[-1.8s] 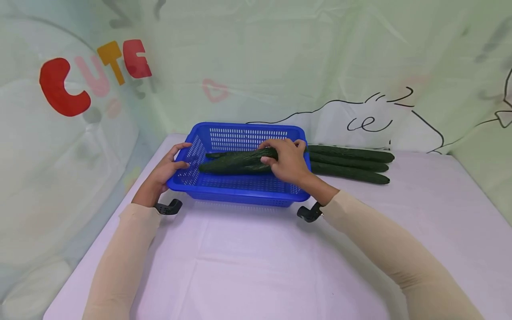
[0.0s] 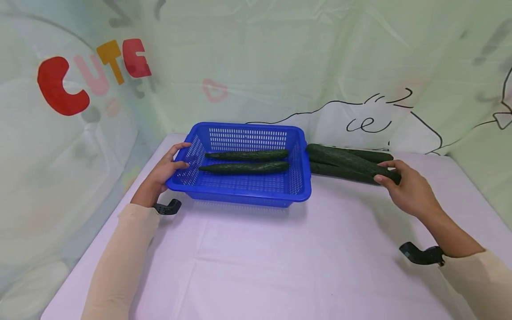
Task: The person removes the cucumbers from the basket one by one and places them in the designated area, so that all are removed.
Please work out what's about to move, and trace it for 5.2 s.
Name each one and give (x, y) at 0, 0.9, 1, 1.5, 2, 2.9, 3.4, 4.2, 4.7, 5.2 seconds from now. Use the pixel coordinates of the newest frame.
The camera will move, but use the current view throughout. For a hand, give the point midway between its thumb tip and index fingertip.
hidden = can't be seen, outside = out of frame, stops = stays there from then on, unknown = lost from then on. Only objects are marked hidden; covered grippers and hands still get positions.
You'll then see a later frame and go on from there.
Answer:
long dark green cucumber: (354, 163) (345, 182) (344, 181) (344, 183) (345, 182) (346, 181) (365, 188) stops
right hand: (389, 171) (367, 183) (366, 182) (364, 185) (363, 183) (362, 179) (318, 170) (278, 170) (276, 174) (278, 177)

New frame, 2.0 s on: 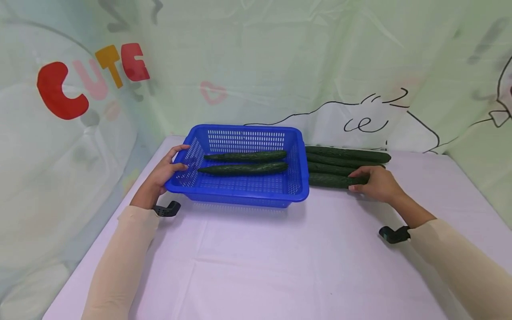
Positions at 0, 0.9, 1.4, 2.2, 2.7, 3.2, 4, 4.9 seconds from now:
long dark green cucumber: (341, 181) (342, 181) (355, 186) stops
right hand: (361, 182) (360, 179) (315, 170) (276, 171) (274, 175) (277, 178) (272, 170) (259, 172)

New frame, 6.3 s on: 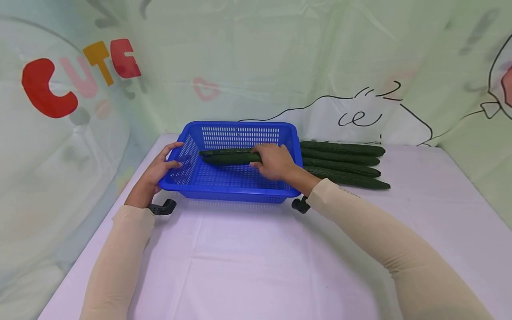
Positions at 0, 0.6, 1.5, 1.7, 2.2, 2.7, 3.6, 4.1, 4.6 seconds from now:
long dark green cucumber: (244, 159) (246, 156) (249, 143) (255, 144) (279, 153) (334, 163) (361, 177) (338, 183) (336, 186)
right hand: (263, 160) (264, 152) (276, 138) (283, 139) (317, 150) (372, 163) (406, 180) (374, 184) (366, 187)

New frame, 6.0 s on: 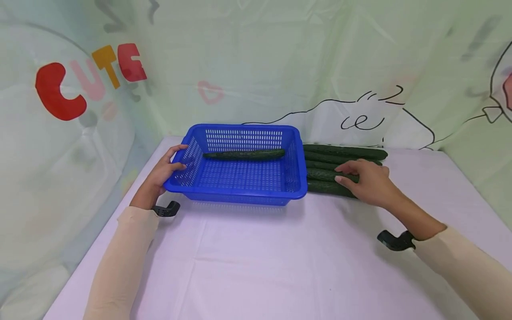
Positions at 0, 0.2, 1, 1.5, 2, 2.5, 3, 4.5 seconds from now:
right hand: (347, 175) (324, 166) (278, 152) (277, 156) (278, 165) (279, 165) (272, 160) (268, 158)

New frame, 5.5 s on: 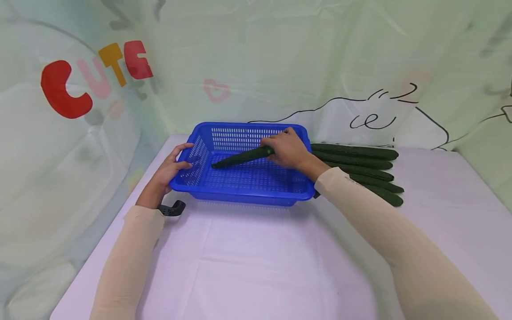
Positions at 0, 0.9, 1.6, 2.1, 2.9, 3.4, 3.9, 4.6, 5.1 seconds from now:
dark green cucumber with a pale spot: (255, 154) (255, 144) (278, 138) (316, 149) (382, 183) (376, 198) (356, 198) (353, 200) (352, 201)
right hand: (276, 153) (277, 137) (303, 134) (342, 148) (418, 188) (412, 203) (385, 201) stops

